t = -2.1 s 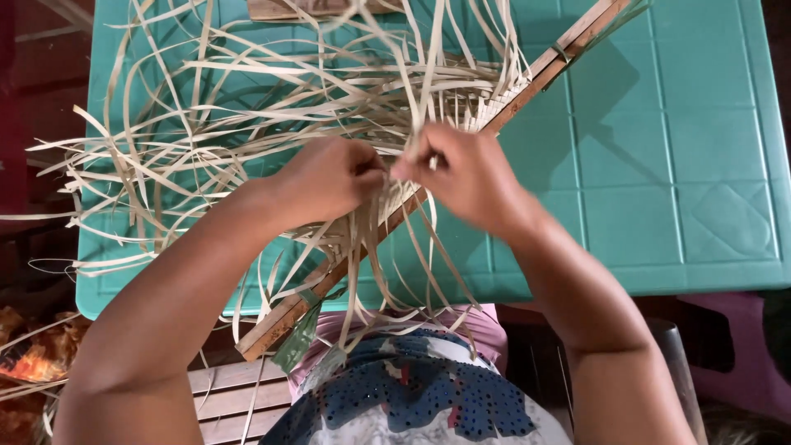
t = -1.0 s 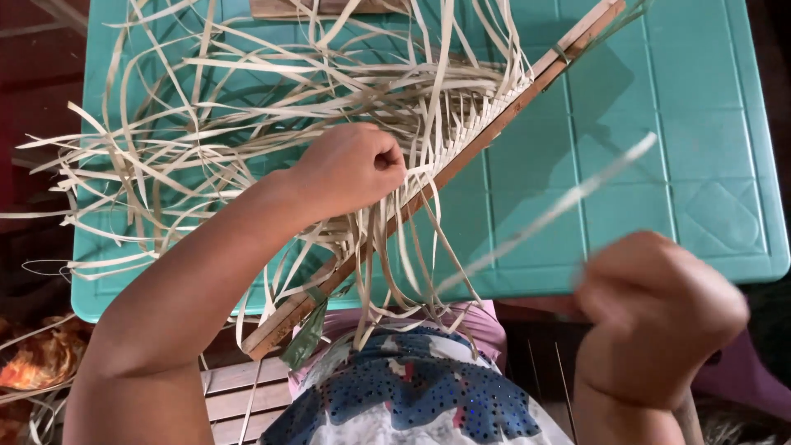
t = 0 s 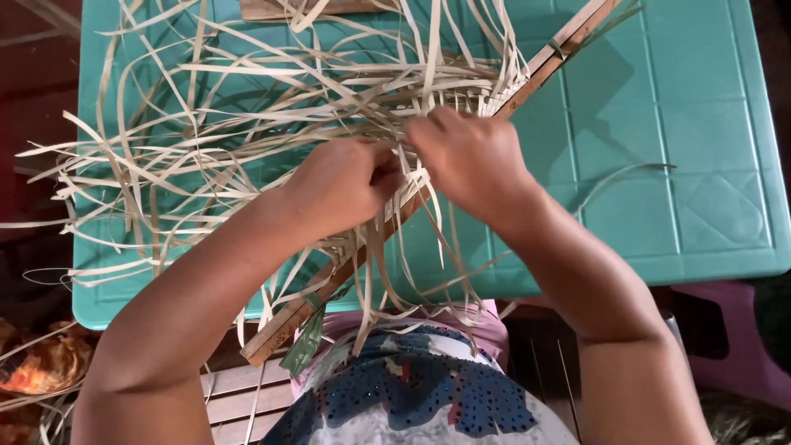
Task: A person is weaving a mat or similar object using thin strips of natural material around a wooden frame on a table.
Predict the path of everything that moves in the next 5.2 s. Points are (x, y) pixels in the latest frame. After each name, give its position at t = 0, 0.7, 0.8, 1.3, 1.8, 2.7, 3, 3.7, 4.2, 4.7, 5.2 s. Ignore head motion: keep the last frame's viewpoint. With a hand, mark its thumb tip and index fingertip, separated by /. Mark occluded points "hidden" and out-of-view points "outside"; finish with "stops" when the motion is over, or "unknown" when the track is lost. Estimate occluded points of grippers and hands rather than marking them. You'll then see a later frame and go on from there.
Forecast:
left hand: (396, 176)/(382, 186) (386, 177)/(387, 180) (385, 174)/(386, 178) (392, 171)/(379, 178) (398, 171)/(386, 185) (416, 169)/(384, 178) (409, 177)/(392, 181) (398, 177)/(393, 183) stops
right hand: (423, 128)/(420, 130) (421, 173)/(407, 166) (411, 183)/(411, 171) (402, 168)/(412, 162) (413, 205)/(413, 191) (427, 197)/(451, 201) (434, 147)/(445, 158) (466, 215)/(451, 203) (425, 204)/(422, 190) (432, 156)/(433, 155) (412, 171)/(429, 172)

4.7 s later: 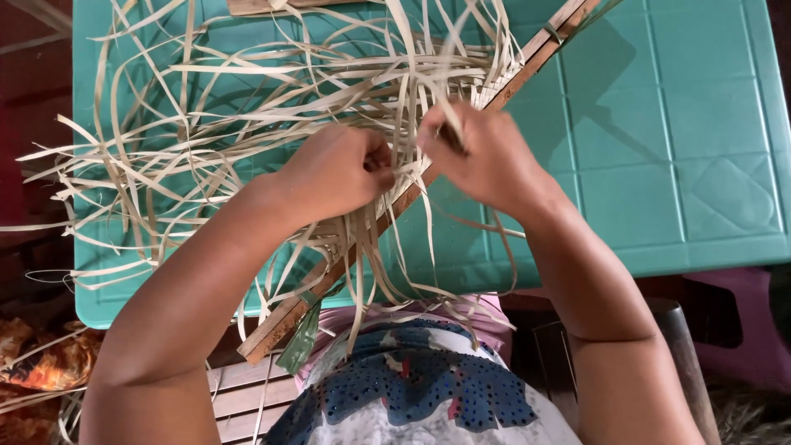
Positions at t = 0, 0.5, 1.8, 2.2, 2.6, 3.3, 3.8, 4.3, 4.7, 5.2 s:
left hand: (393, 173)/(386, 175) (390, 170)/(379, 174) (401, 158)/(374, 173) (409, 159)/(379, 172) (402, 162)/(370, 170) (402, 160)/(387, 178) (410, 150)/(376, 170) (406, 170)/(392, 176) (421, 159)/(376, 169) (422, 155)/(377, 169)
right hand: (422, 150)/(424, 148) (404, 165)/(421, 165) (418, 197)/(432, 189) (425, 157)/(447, 168) (482, 35)/(464, 37) (412, 199)/(416, 191) (431, 203)/(435, 197) (467, 76)/(458, 102) (427, 136)/(438, 155) (428, 186)/(432, 170)

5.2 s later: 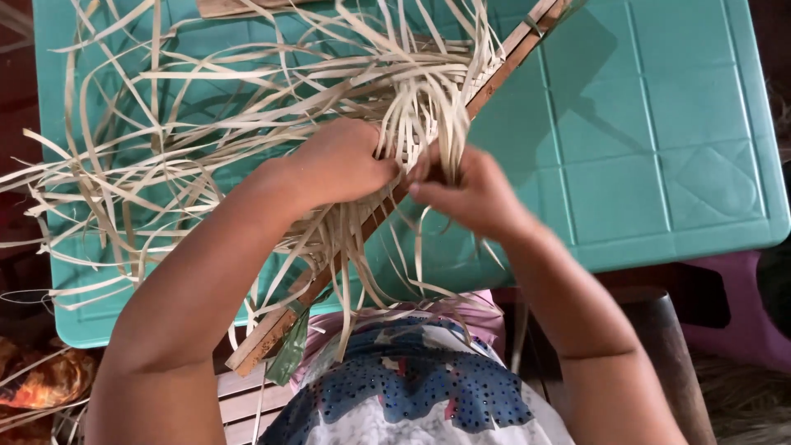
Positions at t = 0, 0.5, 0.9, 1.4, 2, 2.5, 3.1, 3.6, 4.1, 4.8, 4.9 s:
woven mat of pale palm strips: (358, 156) (348, 162) (348, 160) (348, 157) (351, 147) (353, 152) (350, 153) (337, 170) (333, 185) (357, 147) (357, 149)
left hand: (402, 158)/(356, 175) (403, 165)/(361, 161) (404, 164)/(374, 177) (406, 166)/(366, 173) (401, 177)/(377, 150) (405, 178)/(385, 126) (400, 174)/(377, 121) (401, 152)/(375, 108) (377, 183)/(330, 201) (159, 200)/(150, 115) (224, 142)/(242, 99)
right hand: (410, 188)/(414, 172) (571, 119)/(589, 79) (397, 197)/(411, 168) (418, 73)/(443, 81) (454, 185)/(447, 174) (402, 144)/(432, 145) (397, 150)/(422, 151) (361, 128)/(355, 140) (178, 59)/(266, 71) (394, 151)/(390, 148) (393, 153)/(394, 154)

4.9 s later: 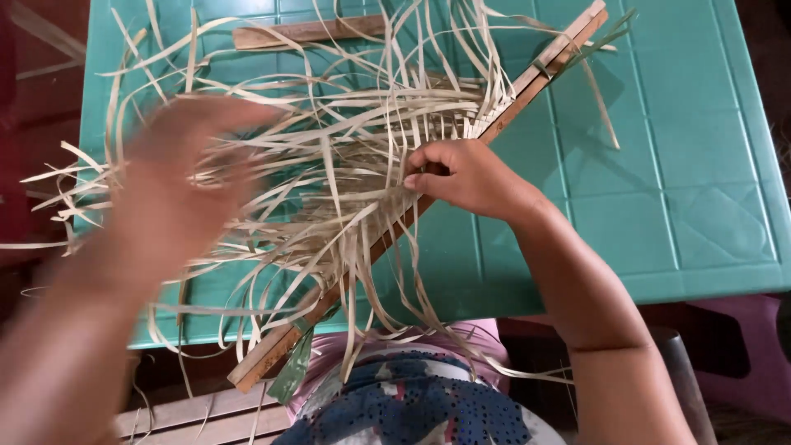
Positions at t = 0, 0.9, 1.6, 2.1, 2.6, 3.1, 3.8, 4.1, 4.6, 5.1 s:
left hand: (251, 163)/(271, 126) (377, 190)/(374, 197) (377, 193)/(373, 204) (377, 185)/(364, 203) (383, 197)/(383, 208) (392, 191)/(379, 192) (394, 186)/(383, 190) (390, 189)/(374, 203) (392, 184)/(365, 198) (403, 179)/(366, 193)
right hand: (407, 181)/(408, 182) (405, 164)/(413, 154) (379, 230)/(381, 227) (395, 228)/(400, 230) (398, 237)/(397, 237) (406, 172)/(400, 176) (397, 167)/(398, 169) (401, 224)/(403, 212) (464, 208)/(461, 211) (423, 222)/(412, 217)

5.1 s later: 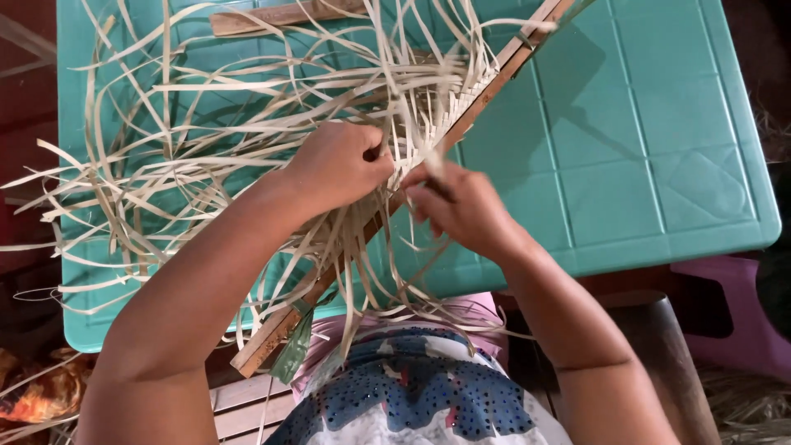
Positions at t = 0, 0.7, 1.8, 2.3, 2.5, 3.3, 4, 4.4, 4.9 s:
left hand: (394, 156)/(358, 172) (389, 158)/(352, 176) (386, 167)/(365, 176) (393, 158)/(367, 177) (396, 163)/(373, 180) (404, 145)/(370, 168) (396, 167)/(382, 174) (415, 155)/(374, 164) (414, 155)/(373, 173)
right hand: (416, 197)/(405, 193) (413, 215)/(408, 208) (409, 100)/(409, 130) (402, 143)/(406, 146) (407, 140)/(414, 136) (413, 207)/(416, 210) (461, 63)/(451, 60) (417, 137)/(425, 139) (415, 198)/(417, 184)

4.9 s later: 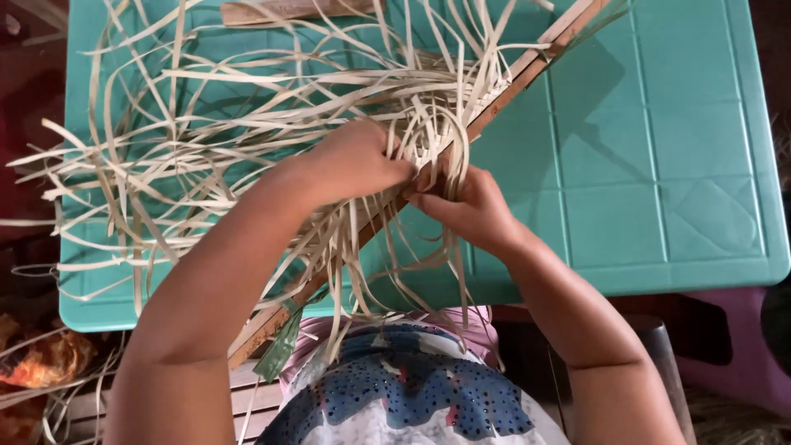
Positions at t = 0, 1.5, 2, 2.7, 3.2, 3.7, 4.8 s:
woven mat of pale palm strips: (371, 156) (347, 147) (352, 153) (362, 124) (374, 130) (371, 128) (381, 144)
left hand: (411, 161)/(367, 177) (399, 153)/(388, 155) (393, 156)/(390, 168) (401, 147)/(393, 108) (415, 143)/(399, 109) (414, 144)/(393, 108) (432, 163)/(428, 144)
right hand: (409, 205)/(413, 191) (435, 276)/(444, 246) (481, 195)/(510, 198) (418, 126)/(421, 121) (417, 135)/(447, 130) (413, 150)/(452, 136) (437, 104)/(415, 101)

